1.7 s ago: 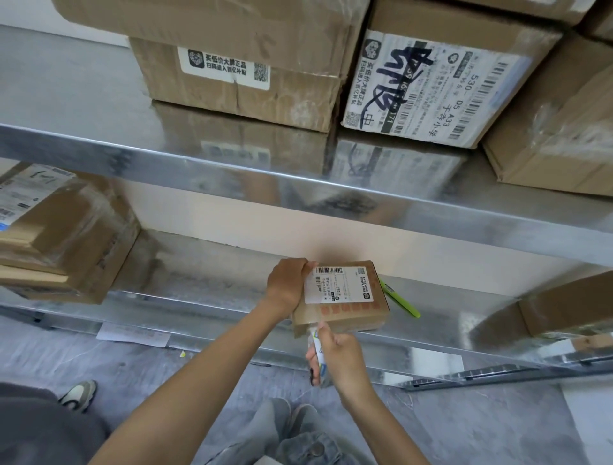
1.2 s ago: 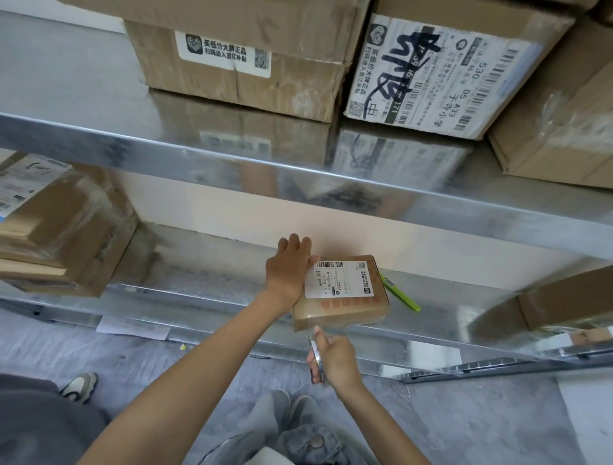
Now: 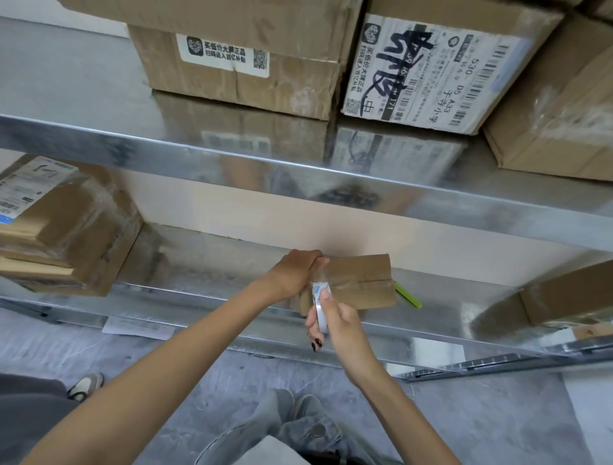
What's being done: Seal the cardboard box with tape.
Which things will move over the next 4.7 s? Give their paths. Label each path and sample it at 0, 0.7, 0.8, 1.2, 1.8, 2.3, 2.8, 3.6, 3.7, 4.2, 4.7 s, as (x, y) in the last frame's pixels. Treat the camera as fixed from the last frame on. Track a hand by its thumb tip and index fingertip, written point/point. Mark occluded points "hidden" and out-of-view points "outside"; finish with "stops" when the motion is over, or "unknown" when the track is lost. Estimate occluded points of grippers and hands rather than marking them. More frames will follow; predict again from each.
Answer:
roll of clear tape: (321, 307) (319, 334) (319, 332) (323, 343) (331, 348) (317, 335) (296, 320) (303, 342) (304, 341) (305, 345) (302, 339)
green utility knife: (406, 294) (406, 294) (406, 294) (406, 294) (406, 294) (406, 294) (402, 290) (396, 284) (395, 284) (390, 277) (421, 275)
left hand: (325, 256)/(317, 273) (332, 259)/(318, 263) (330, 250)/(319, 252) (333, 246)/(321, 248) (325, 308)/(325, 315) (315, 302)/(330, 307) (301, 292)/(314, 297) (314, 314)/(320, 314) (315, 314)/(320, 314) (317, 317)/(322, 319) (314, 311)/(319, 312)
right hand: (322, 289)/(308, 328) (319, 303)/(309, 341) (317, 305)/(305, 341) (317, 302)/(310, 343) (318, 321)/(314, 339) (365, 300)/(356, 308) (378, 285)/(371, 286) (401, 281)/(396, 273) (397, 288)/(396, 278) (392, 286)/(401, 286) (415, 254)/(402, 263)

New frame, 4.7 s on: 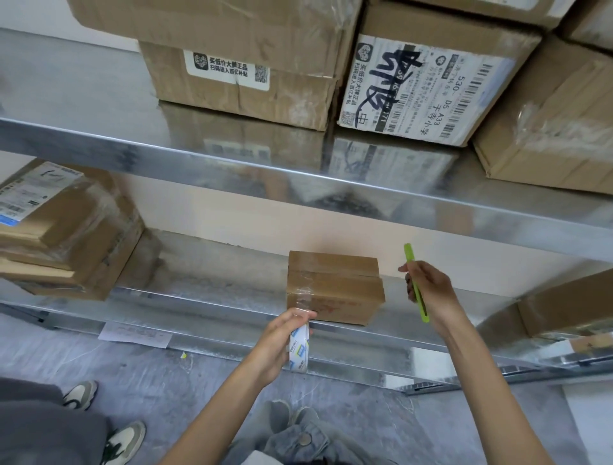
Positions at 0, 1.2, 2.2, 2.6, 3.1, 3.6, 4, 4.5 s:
roll of clear tape: (299, 345) (299, 351) (299, 352) (287, 359) (298, 359) (317, 360) (321, 353) (333, 330)
green utility knife: (417, 283) (336, 284) (310, 284) (306, 294) (319, 281) (405, 271) (388, 292) (389, 292)
left hand: (311, 317)/(316, 319) (300, 316)/(315, 320) (301, 319)/(316, 323) (295, 326)/(308, 330) (309, 324)/(320, 330) (329, 327)/(342, 333) (334, 320)/(343, 326) (356, 324)/(357, 304)
right hand: (411, 263)/(398, 271) (326, 281)/(319, 287) (299, 293)/(300, 277) (303, 303)/(304, 278) (324, 288)/(319, 278) (407, 284)/(405, 272) (388, 305)/(388, 291) (339, 294)/(339, 278)

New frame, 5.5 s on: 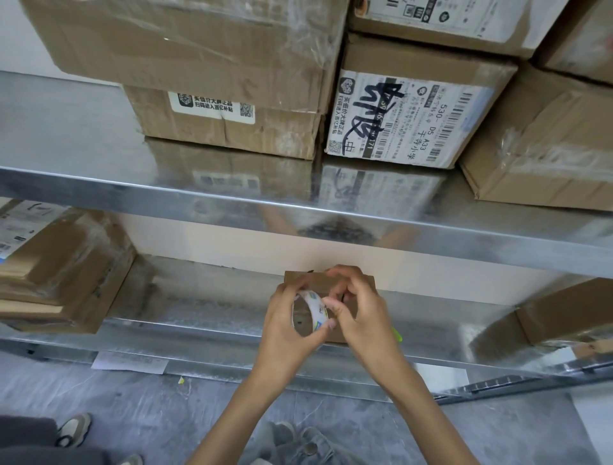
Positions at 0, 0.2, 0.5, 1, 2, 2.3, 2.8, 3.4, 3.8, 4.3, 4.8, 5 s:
roll of clear tape: (310, 314) (309, 308) (310, 309) (311, 314) (362, 322) (408, 300) (401, 306) stops
left hand: (335, 321)/(316, 276) (332, 315)/(311, 265) (329, 307)/(317, 269) (331, 317)/(312, 270) (372, 354)/(340, 277) (354, 332)/(332, 277) (334, 328)/(322, 284) (309, 322)/(292, 257) (305, 307)/(293, 265) (314, 321)/(294, 267) (311, 319)/(290, 265) (316, 353)/(298, 277)
right hand: (328, 299)/(325, 275) (321, 298)/(329, 281) (323, 300)/(334, 289) (328, 307)/(335, 283) (377, 282)/(374, 284) (414, 269)/(414, 262) (397, 314)/(392, 303) (289, 343)/(294, 311) (294, 362)/(297, 313) (281, 346)/(302, 291) (313, 353)/(313, 282) (326, 362)/(321, 296)

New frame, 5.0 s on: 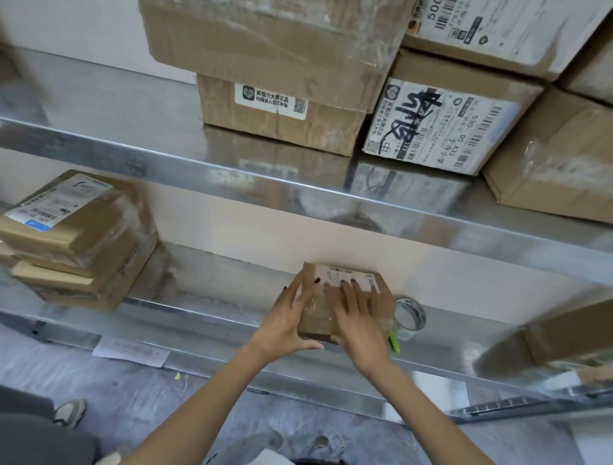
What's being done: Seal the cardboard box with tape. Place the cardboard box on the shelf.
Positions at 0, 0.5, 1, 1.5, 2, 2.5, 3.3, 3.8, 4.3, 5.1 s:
small cardboard box with red airplane print: (345, 303) (347, 309) (347, 308) (334, 302) (339, 312) (339, 303) (331, 312) (329, 314) (369, 315) outside
left hand: (327, 348)/(315, 273) (325, 335)/(307, 274) (325, 335)/(307, 274) (316, 309)/(276, 251) (312, 338)/(298, 283) (317, 350)/(296, 270) (299, 343)/(293, 276) (304, 345)/(291, 283) (331, 350)/(317, 295) unknown
right hand: (334, 359)/(334, 295) (331, 373)/(328, 320) (314, 327)/(316, 269) (307, 345)/(313, 274) (303, 352)/(315, 297) (306, 357)/(322, 284) (286, 324)/(300, 283) (363, 335)/(374, 312) (427, 345)/(429, 323) outside

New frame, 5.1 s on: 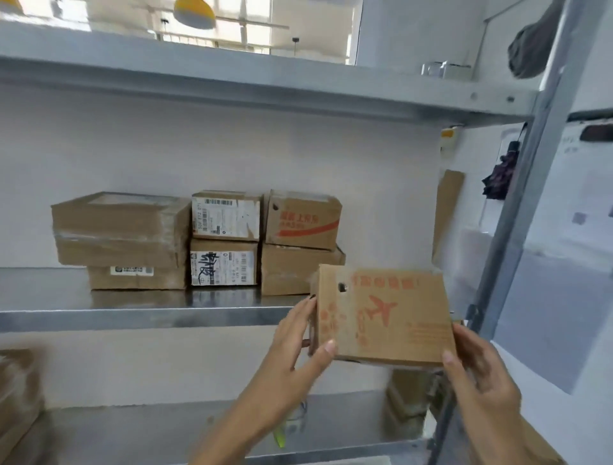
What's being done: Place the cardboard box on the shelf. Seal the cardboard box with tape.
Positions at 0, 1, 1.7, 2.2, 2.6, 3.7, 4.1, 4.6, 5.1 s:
small cardboard box with red airplane print: (383, 316) (384, 269) (378, 270) stops
small cardboard box with yellowish tape and white label: (410, 388) (410, 388) (410, 388) (421, 369) (415, 365) (249, 386) (201, 421) stops
left hand: (337, 338)/(322, 292) (370, 293)/(368, 262) (373, 330)/(383, 316) (408, 385)/(410, 351) (436, 378)/(420, 365) (219, 380)/(206, 388) (169, 415)/(174, 428) (183, 405)/(177, 414) (186, 415)/(174, 397)
right hand: (441, 355)/(447, 328) (411, 270)/(422, 249) (447, 322)/(449, 301) (435, 368)/(431, 352) (423, 353)/(429, 341) (207, 375)/(207, 355) (218, 409)/(218, 395) (230, 430)/(232, 425) (241, 451)/(241, 423)

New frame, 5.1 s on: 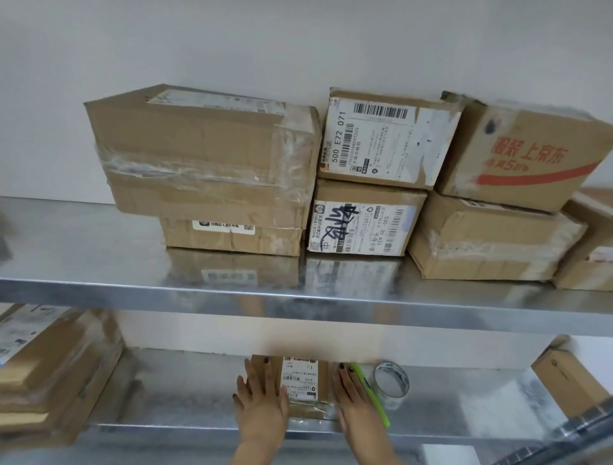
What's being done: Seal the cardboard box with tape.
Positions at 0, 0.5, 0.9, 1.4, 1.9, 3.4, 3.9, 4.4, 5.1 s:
roll of clear tape: (390, 383) (390, 383) (390, 383) (390, 383) (390, 383) (355, 385) (352, 395) (345, 447) (337, 446)
left hand: (281, 384)/(264, 359) (290, 376)/(269, 348) (289, 376)/(269, 349) (289, 376)/(269, 349) (289, 377)/(269, 348) (354, 374)/(353, 369) (346, 323)/(346, 326) (339, 352)/(341, 354) (338, 358)/(337, 358)
right hand: (343, 427)/(338, 392) (351, 435)/(338, 386) (351, 442)/(338, 389) (349, 438)/(338, 389) (334, 410)/(334, 375) (351, 395)/(350, 389) (355, 366)/(343, 393) (343, 401)/(333, 445) (339, 402)/(325, 443)

